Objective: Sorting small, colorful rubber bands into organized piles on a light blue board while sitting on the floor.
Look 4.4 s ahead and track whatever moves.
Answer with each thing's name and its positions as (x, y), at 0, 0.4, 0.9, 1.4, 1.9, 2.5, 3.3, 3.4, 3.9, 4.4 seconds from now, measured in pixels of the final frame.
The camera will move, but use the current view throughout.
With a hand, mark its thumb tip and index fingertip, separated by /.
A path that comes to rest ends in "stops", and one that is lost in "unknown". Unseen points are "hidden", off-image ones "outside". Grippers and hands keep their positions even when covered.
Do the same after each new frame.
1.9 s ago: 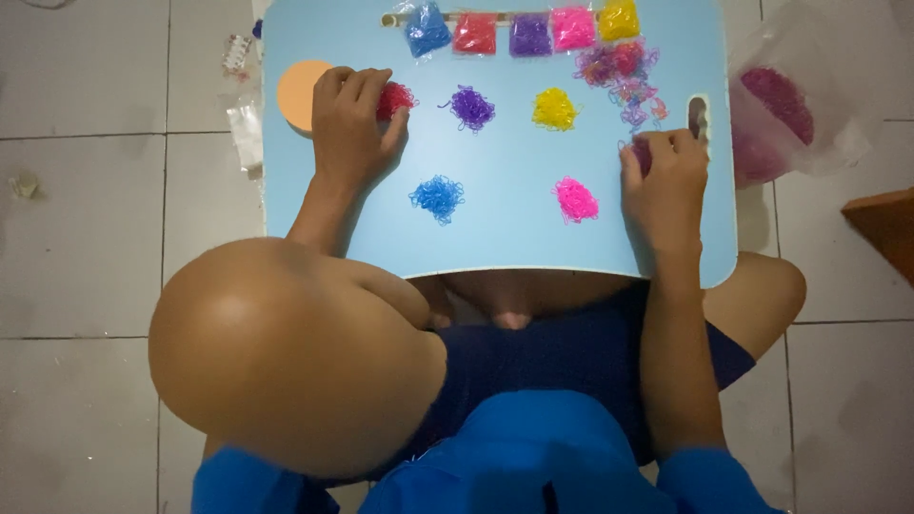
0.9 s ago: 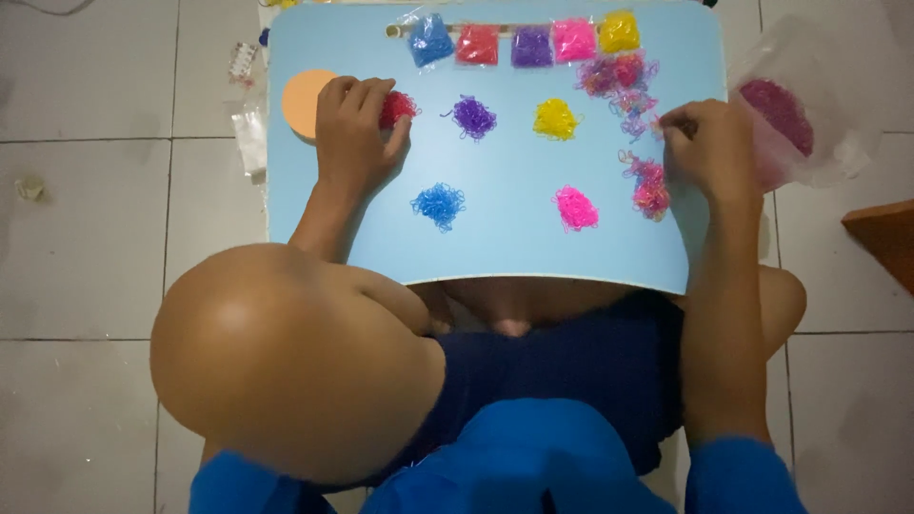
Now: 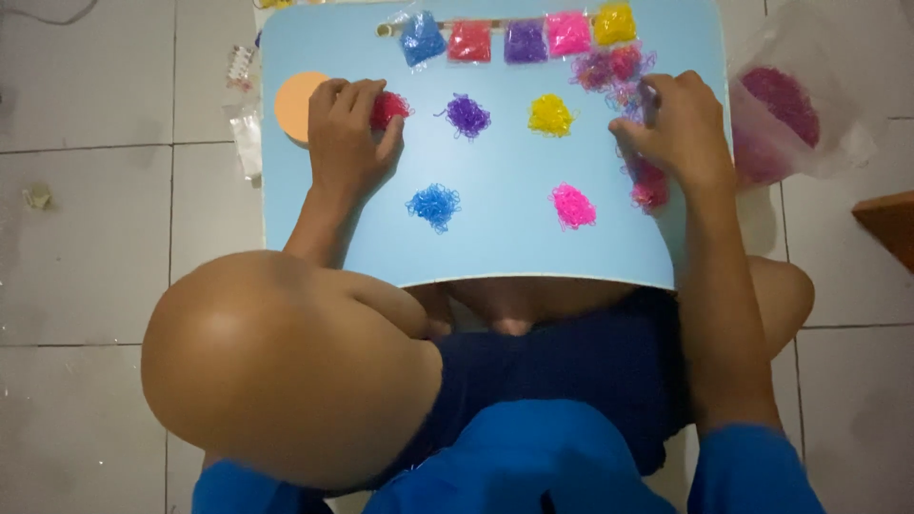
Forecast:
small tangle of multicolored rubber bands: (634, 106) (647, 132) (628, 148) stops
right hand: (618, 129)/(648, 84) (646, 135)/(646, 117) (656, 73)/(655, 65) (667, 72)/(667, 65) (665, 70)/(663, 66) (650, 70)/(652, 63) (475, 154)/(457, 95) (473, 153)/(442, 98) (433, 117)/(435, 113) (470, 127)/(445, 115)

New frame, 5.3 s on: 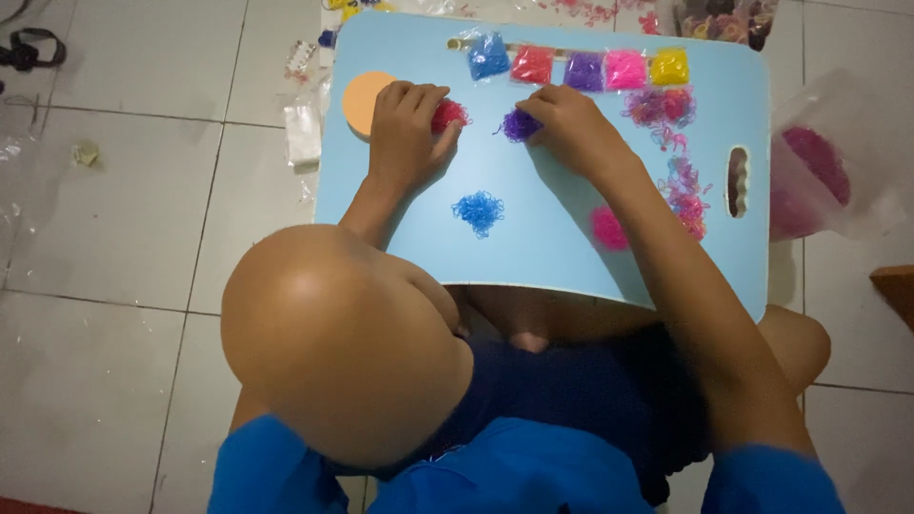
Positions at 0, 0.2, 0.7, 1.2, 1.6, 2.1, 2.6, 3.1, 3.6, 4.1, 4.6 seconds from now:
right hand: (538, 133)/(518, 104) (503, 137)/(507, 102) (504, 128)/(507, 99) (684, 146)/(678, 130) (663, 143)/(674, 134) (684, 135)/(685, 128) (665, 145)/(670, 140) (678, 143)/(681, 142) (678, 135)/(679, 133) (632, 142)/(636, 131) (657, 141)/(674, 121)

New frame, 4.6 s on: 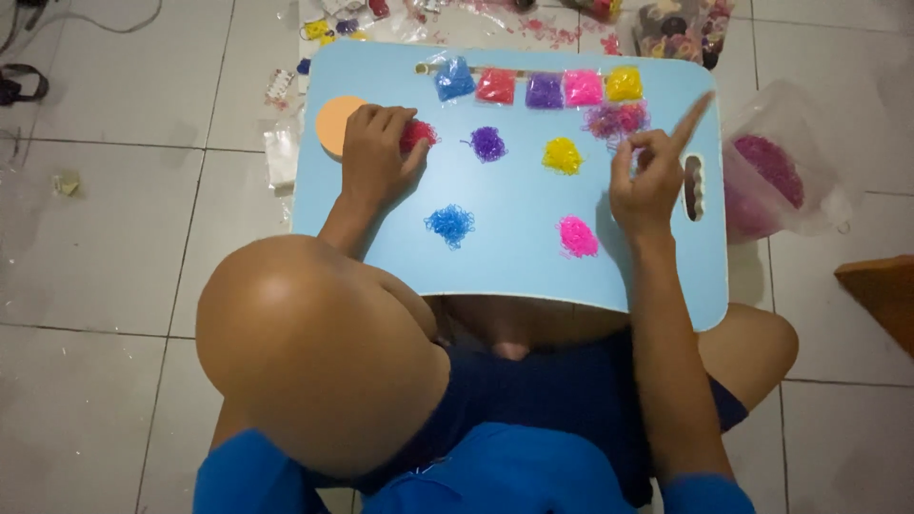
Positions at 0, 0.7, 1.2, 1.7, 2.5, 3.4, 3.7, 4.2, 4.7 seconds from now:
right hand: (623, 147)/(637, 128) (650, 139)/(731, 93) (866, 129)/outside (848, 140)/outside (795, 133)/(882, 73) (670, 53)/outside (629, 64)/outside (603, 119)/(620, 75) (547, 161)/(544, 145)

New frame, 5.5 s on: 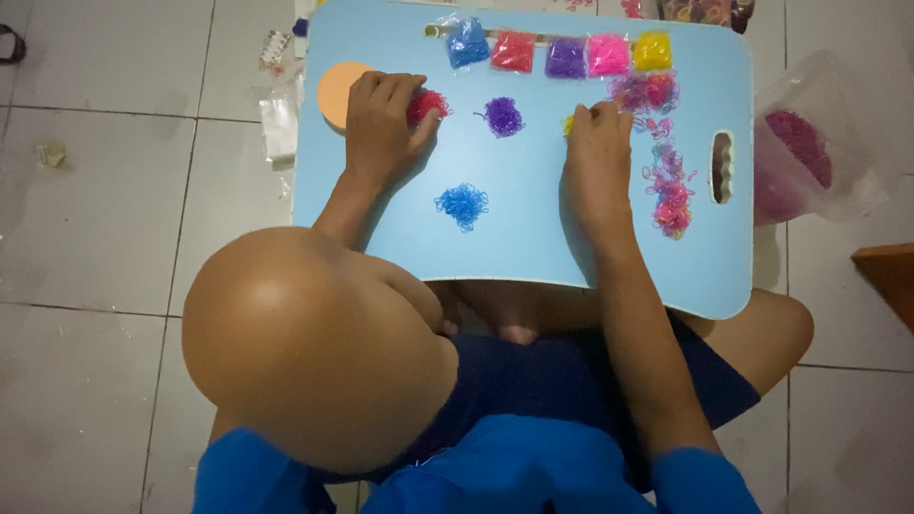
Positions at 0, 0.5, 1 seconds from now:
right hand: (582, 114)/(581, 116) (603, 167)/(602, 109) (634, 140)/(630, 115)

